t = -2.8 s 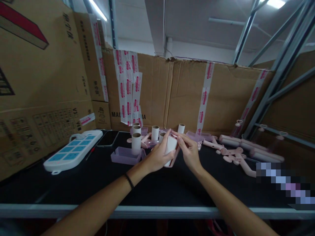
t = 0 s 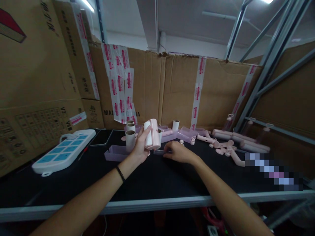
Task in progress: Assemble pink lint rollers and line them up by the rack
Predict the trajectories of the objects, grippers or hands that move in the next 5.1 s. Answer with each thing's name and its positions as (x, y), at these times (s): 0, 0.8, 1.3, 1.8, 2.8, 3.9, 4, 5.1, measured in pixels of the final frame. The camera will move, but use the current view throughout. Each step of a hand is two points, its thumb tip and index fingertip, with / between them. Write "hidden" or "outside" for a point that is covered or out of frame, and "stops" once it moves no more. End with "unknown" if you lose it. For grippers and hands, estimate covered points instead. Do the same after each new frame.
pink lint roller with white roll: (152, 134) (152, 135) (153, 136) (152, 136) (157, 138) (162, 140) (161, 142) (156, 165)
translucent purple handle: (160, 152) (173, 132) (172, 132) (171, 132) (174, 131) (146, 122) (146, 124) (158, 136)
pink heart-shaped handle cap: (182, 142) (182, 142) (182, 142) (182, 142) (182, 142) (181, 141) (180, 141) (175, 138)
left hand: (152, 127)/(153, 128) (155, 129)/(151, 124) (157, 132)/(151, 123) (157, 132)/(150, 123) (162, 136)/(153, 126) (156, 129)/(156, 132) (157, 129)/(156, 133) (164, 136)/(161, 141)
right hand: (165, 155)/(166, 153) (174, 134)/(179, 129) (174, 132)/(179, 132) (174, 132)/(179, 132) (177, 127)/(181, 130) (177, 144)/(182, 142) (177, 144)/(182, 142) (177, 133)/(178, 140)

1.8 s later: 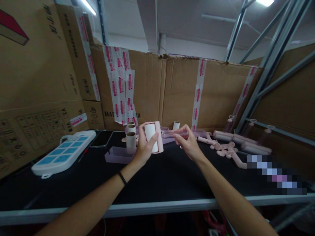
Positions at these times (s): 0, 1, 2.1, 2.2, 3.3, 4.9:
pink lint roller with white roll: (153, 138) (158, 139) (163, 142) (161, 144) (157, 167) (155, 175)
translucent purple handle: (172, 134) (175, 133) (147, 124) (147, 126) (159, 137) (168, 142)
pink heart-shaped handle cap: (181, 146) (181, 146) (182, 143) (181, 143) (176, 140) (173, 137)
left hand: (158, 134)/(150, 124) (163, 138)/(153, 127) (157, 131)/(156, 134) (157, 131)/(157, 135) (165, 138)/(162, 143) (174, 146)/(172, 146)
right hand: (175, 134)/(180, 134) (177, 129)/(182, 132) (178, 145)/(183, 144) (178, 146)/(182, 144) (177, 135)/(178, 141) (175, 133)/(172, 137)

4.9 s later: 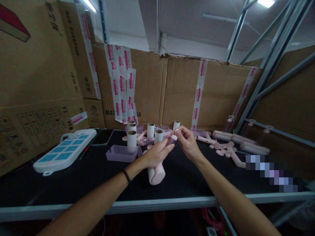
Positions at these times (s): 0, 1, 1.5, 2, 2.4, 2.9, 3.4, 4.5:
pink lint roller with white roll: (156, 172) (158, 171) (164, 165) (166, 152) (162, 141) (161, 139) (166, 148) (168, 152)
translucent purple handle: (169, 141) (168, 141) (170, 141) (164, 130) (152, 122) (150, 122) (164, 129) (170, 134)
pink heart-shaped handle cap: (175, 136) (173, 135) (175, 133) (165, 117) (149, 109) (145, 108) (164, 116) (171, 120)
translucent purple roller cover: (170, 137) (170, 137) (170, 137) (170, 137) (174, 137) (166, 156) (167, 160) (168, 162)
left hand: (175, 144)/(173, 145) (174, 145)/(172, 146) (175, 148)/(171, 146) (168, 141)/(164, 145) (159, 131)/(158, 136) (157, 131)/(155, 135) (167, 139)/(164, 142) (168, 146)/(168, 144)
right hand: (176, 132)/(173, 135) (174, 130)/(176, 137) (177, 128)/(175, 133) (173, 129)/(171, 126) (172, 139)/(169, 139) (168, 161)/(168, 152) (182, 141)/(178, 133) (178, 149)/(174, 144)

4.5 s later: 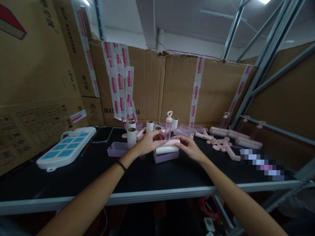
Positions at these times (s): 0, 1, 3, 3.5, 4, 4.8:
pink lint roller with white roll: (167, 147) (167, 149) hidden hidden (221, 134) (221, 134)
translucent purple handle: (168, 130) (169, 134) hidden hidden (225, 124) (225, 124)
pink heart-shaped handle cap: (169, 117) (172, 122) hidden hidden (228, 117) (228, 117)
white adhesive paper roll: (158, 130) (158, 130) (158, 130) (156, 134) (156, 135) (152, 130)
left hand: (167, 142)/(166, 140) (168, 146)/(166, 146) (163, 140)/(164, 138) (163, 140)/(163, 139) (161, 138)/(162, 138) (158, 132)/(156, 123)

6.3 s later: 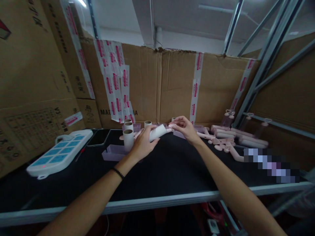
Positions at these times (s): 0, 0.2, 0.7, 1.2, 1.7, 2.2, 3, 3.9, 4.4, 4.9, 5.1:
white adhesive paper roll: (157, 133) (159, 134) (159, 134) (158, 133) (158, 134) (157, 133) (143, 129) (142, 126) (143, 127) (146, 128) (148, 129)
round pink end cap: (144, 152) (144, 152) (144, 152) (144, 152) (144, 152) (144, 152) (144, 152) (146, 154) (155, 137) (158, 135) (159, 135)
left hand: (158, 138)/(158, 127) (158, 140)/(159, 130) (159, 140)/(159, 130) (158, 140)/(159, 130) (159, 140)/(160, 130) (158, 140)/(159, 130) (144, 123)/(139, 118) (138, 120)/(134, 120) (144, 123)/(135, 118) (147, 125)/(139, 121) (148, 126)/(140, 122)
right hand: (173, 127)/(176, 121) (171, 132)/(172, 124) (167, 130)/(171, 121) (167, 128)/(169, 123) (167, 131)/(167, 124) (165, 132)/(163, 127) (155, 143)/(151, 138) (144, 159)/(147, 153) (154, 142)/(157, 136) (155, 138)/(160, 133) (156, 137)/(163, 133)

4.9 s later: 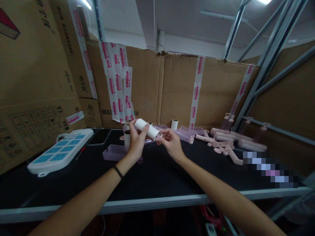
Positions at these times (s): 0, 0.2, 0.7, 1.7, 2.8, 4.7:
white adhesive paper roll: (147, 129) (149, 130) (150, 131) (147, 131) (157, 136) (154, 141)
left hand: (149, 126)/(140, 121) (150, 127)/(142, 123) (150, 128)/(142, 123) (148, 127)/(143, 126) (157, 132)/(160, 123) (159, 135)/(160, 124)
right hand: (156, 139)/(161, 134) (157, 138)/(163, 134) (157, 139)/(160, 139) (156, 142)/(155, 130) (151, 153)/(163, 119) unknown

